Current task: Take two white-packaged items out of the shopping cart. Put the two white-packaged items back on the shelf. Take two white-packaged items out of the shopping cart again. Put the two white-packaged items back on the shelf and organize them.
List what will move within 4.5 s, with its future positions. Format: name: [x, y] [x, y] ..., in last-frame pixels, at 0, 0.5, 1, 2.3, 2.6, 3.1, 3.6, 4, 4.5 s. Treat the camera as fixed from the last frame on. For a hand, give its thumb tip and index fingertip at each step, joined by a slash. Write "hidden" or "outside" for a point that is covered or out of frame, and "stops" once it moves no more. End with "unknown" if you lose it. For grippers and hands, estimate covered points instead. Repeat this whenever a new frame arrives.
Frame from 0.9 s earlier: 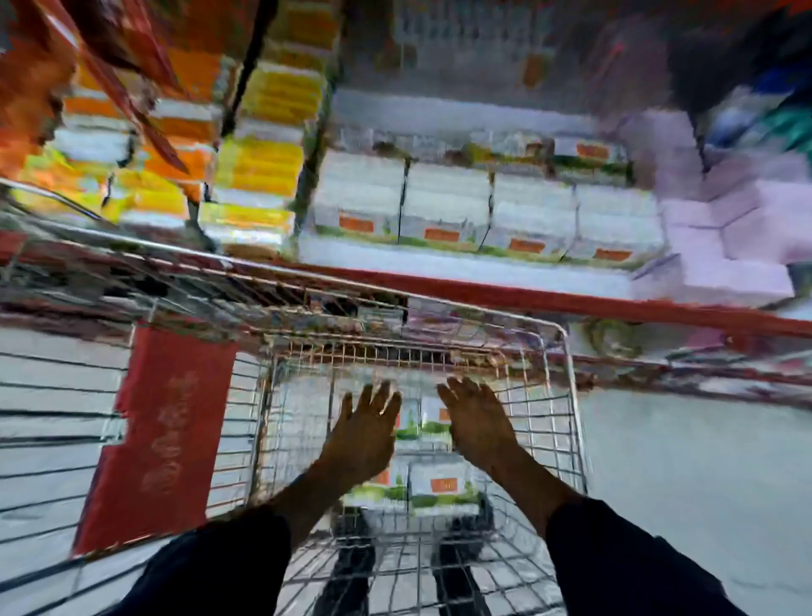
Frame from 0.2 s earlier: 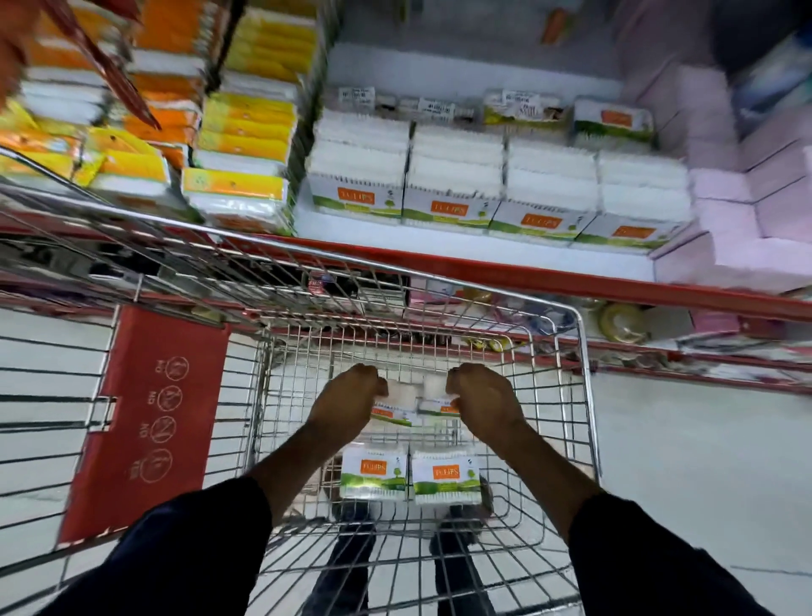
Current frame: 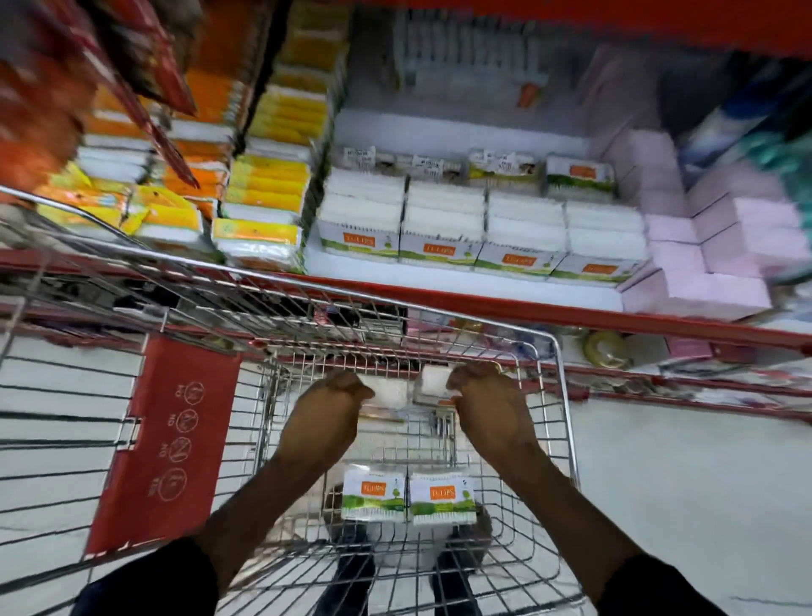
white cotton swab pack: [383, 396] [359, 238] [363, 247] [352, 254] stops
white cotton swab pack: [438, 385] [456, 228] [432, 253] [437, 264] stops
white cotton swab pack: [374, 493] [374, 493] [374, 493] [374, 493] [385, 494] [388, 478] [440, 362] [612, 254] [592, 257]
white cotton swab pack: [441, 497] [441, 497] [441, 497] [441, 497] [432, 496] [433, 480] [529, 342] [687, 255] [652, 268]
left hand: [342, 416]/[370, 398] [314, 261]/[336, 234] [328, 265]/[352, 246] [389, 446]/[390, 387] [368, 491]/[382, 452] [356, 494]/[378, 479] [401, 392]/[424, 369] [544, 283]/[573, 259] [543, 277]/[565, 260]
right hand: [469, 407]/[453, 390] [494, 262]/[480, 229] [457, 278]/[438, 254] [438, 429]/[433, 375] [448, 488]/[439, 461] [468, 520]/[457, 493] [554, 379]/[545, 356] [695, 284]/[693, 259] [672, 284]/[655, 263]

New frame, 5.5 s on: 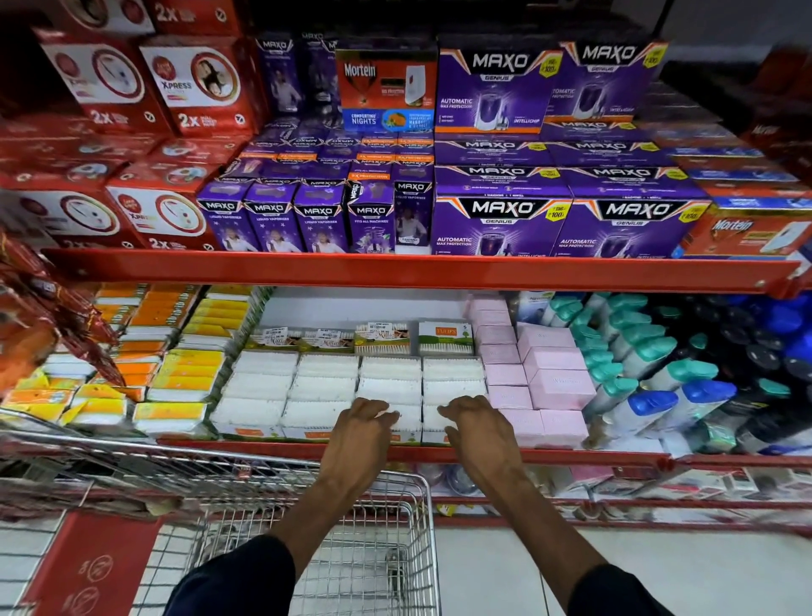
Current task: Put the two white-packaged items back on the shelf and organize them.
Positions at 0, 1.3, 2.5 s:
left hand: [375, 448]/[393, 422] [238, 443]/[257, 417] [358, 461]/[356, 411]
right hand: [456, 430]/[439, 410] [327, 447]/[297, 424] [388, 444]/[404, 400]

